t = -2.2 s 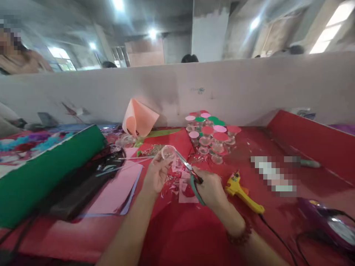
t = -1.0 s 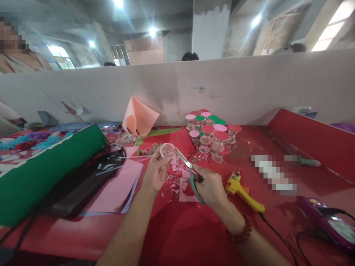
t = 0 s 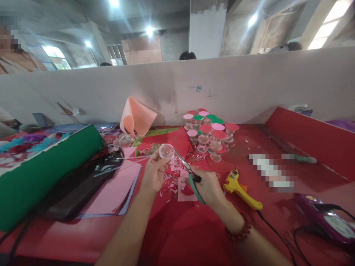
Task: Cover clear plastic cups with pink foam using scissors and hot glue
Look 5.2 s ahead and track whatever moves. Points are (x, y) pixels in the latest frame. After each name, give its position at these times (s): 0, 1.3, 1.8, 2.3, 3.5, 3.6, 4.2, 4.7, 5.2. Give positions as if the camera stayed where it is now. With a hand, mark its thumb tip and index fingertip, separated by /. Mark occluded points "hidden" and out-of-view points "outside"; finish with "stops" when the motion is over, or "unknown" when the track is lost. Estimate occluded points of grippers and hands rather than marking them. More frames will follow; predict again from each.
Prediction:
clear plastic cup with pink foam: (166, 152) (166, 153) (168, 153) (167, 153) (164, 154) (164, 154) (166, 154) (172, 156) (175, 158)
left hand: (170, 158)/(165, 148) (166, 158)/(163, 146) (171, 160)/(166, 147) (168, 157)/(164, 145) (161, 155)/(165, 151) (161, 155)/(165, 151) (163, 154)/(165, 149) (174, 162)/(169, 147) (177, 165)/(174, 157)
right hand: (185, 178)/(188, 181) (189, 177)/(189, 176) (182, 181)/(187, 184) (188, 177)/(189, 166) (187, 178)/(183, 179) (187, 179)/(183, 179) (187, 179)/(187, 172) (190, 176)/(192, 162) (192, 175)/(193, 161)

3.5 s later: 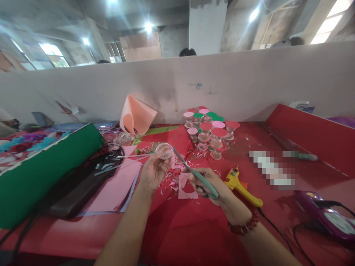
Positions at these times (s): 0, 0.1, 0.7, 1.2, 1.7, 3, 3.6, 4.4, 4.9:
clear plastic cup with pink foam: (164, 152) (164, 152) (166, 152) (172, 154) (175, 156) (175, 155) (169, 154) (168, 152) (171, 155)
green-handled scissors: (191, 171) (191, 171) (192, 167) (191, 165) (192, 165) (191, 166) (196, 164) (197, 163) (191, 168)
left hand: (161, 154)/(165, 149) (161, 154)/(165, 149) (163, 153)/(165, 147) (174, 160)/(169, 146) (177, 163)/(174, 155) (175, 159)/(172, 153) (167, 154)/(168, 148) (169, 155)/(166, 147) (173, 158)/(170, 148)
right hand: (187, 176)/(183, 177) (187, 177)/(183, 177) (187, 177)/(188, 169) (190, 173)/(192, 160) (192, 173)/(193, 159) (190, 175)/(191, 161) (194, 169)/(198, 159) (191, 169)/(192, 164) (192, 172)/(192, 160)

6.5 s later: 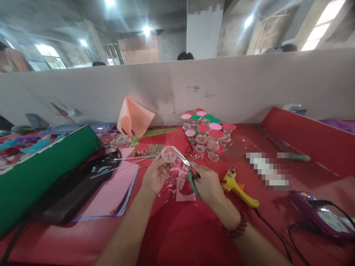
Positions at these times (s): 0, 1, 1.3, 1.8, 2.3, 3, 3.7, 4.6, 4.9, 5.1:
clear plastic cup with pink foam: (169, 155) (167, 154) (168, 155) (175, 159) (175, 154) (168, 152) (162, 152) (165, 158) stops
green-handled scissors: (190, 168) (189, 169) (188, 168) (195, 162) (190, 165) (189, 166) (184, 168) (186, 171) stops
left hand: (168, 158)/(166, 151) (166, 158)/(164, 150) (168, 157)/(166, 150) (181, 164)/(175, 153) (173, 151)/(174, 150) (170, 156)/(164, 149) (164, 157)/(156, 147) (169, 163)/(160, 153) stops
right hand: (191, 174)/(188, 165) (188, 176)/(189, 165) (186, 175)/(188, 175) (189, 169)/(191, 164) (189, 175)/(189, 165) (188, 175)/(189, 163) (188, 177)/(184, 164) (189, 178)/(187, 165) (189, 180)/(186, 167) (190, 180)/(185, 168)

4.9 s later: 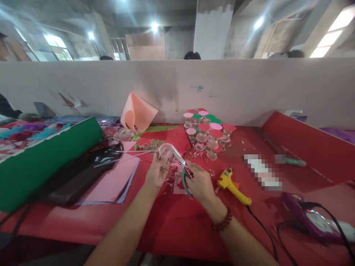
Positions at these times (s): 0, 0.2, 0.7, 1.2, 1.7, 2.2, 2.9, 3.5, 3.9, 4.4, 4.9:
clear plastic cup with pink foam: (165, 152) (166, 153) (166, 153) (162, 150) (162, 151) (163, 151) (163, 150) (165, 151) (158, 149) (180, 158) (184, 162)
green-handled scissors: (185, 167) (185, 167) (186, 167) (186, 165) (184, 168) (184, 171) (185, 169) (185, 167) (182, 171) (185, 179) (185, 179)
left hand: (168, 159)/(161, 146) (168, 158)/(161, 148) (167, 157)/(162, 146) (163, 154)/(159, 148) (165, 156)/(158, 148) (167, 156)/(159, 147) (166, 155)/(159, 146) (168, 157)/(161, 148) (157, 150)/(156, 147) (181, 163)/(178, 154) (184, 166)/(184, 158)
right hand: (187, 175)/(184, 163) (187, 175)/(184, 164) (189, 174)/(185, 167) (185, 173)/(187, 162) (185, 176)/(181, 171) (179, 177)/(179, 178) (178, 176)/(182, 178) (182, 174)/(183, 168) (186, 180)/(184, 171) (186, 166)/(185, 166) (194, 164)/(192, 170)

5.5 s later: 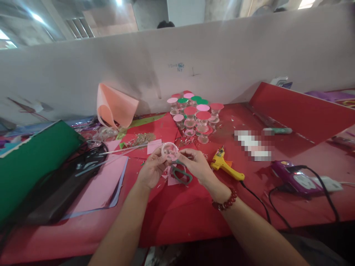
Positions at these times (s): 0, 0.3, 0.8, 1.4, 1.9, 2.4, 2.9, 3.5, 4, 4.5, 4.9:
clear plastic cup with pink foam: (170, 152) (170, 153) (171, 154) (170, 153) (169, 153) (168, 152) (168, 153) (154, 146) (149, 145) (155, 148) (157, 148)
green-handled scissors: (176, 169) (176, 169) (176, 169) (176, 169) (176, 169) (176, 169) (176, 169) (176, 165) (176, 154) (179, 155) (179, 157)
left hand: (168, 155)/(168, 145) (170, 158)/(169, 146) (173, 160)/(170, 146) (171, 158)/(171, 148) (167, 155)/(170, 149) (163, 150)/(168, 147) (164, 151)/(170, 152) (153, 152)/(150, 139) (153, 152)/(147, 139) (162, 156)/(157, 145) (162, 156)/(157, 146)
right hand: (177, 155)/(175, 159) (178, 156)/(175, 160) (179, 157)/(177, 164) (179, 157)/(177, 163) (184, 152)/(182, 157) (177, 155)/(173, 154) (177, 158)/(171, 157) (182, 172)/(181, 163) (173, 168)/(175, 150) (176, 162)/(176, 150) (173, 164)/(174, 156)

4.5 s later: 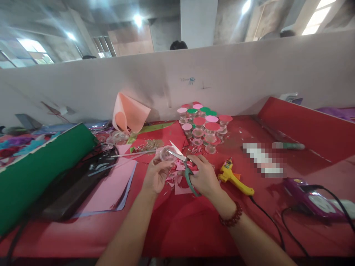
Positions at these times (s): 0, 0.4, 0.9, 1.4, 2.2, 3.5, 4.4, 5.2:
right hand: (185, 170)/(185, 158) (181, 172)/(183, 163) (187, 163)/(186, 168) (188, 171)/(186, 157) (187, 168)/(186, 159) (183, 170)/(185, 161) (185, 171)/(185, 158) (187, 170)/(185, 159)

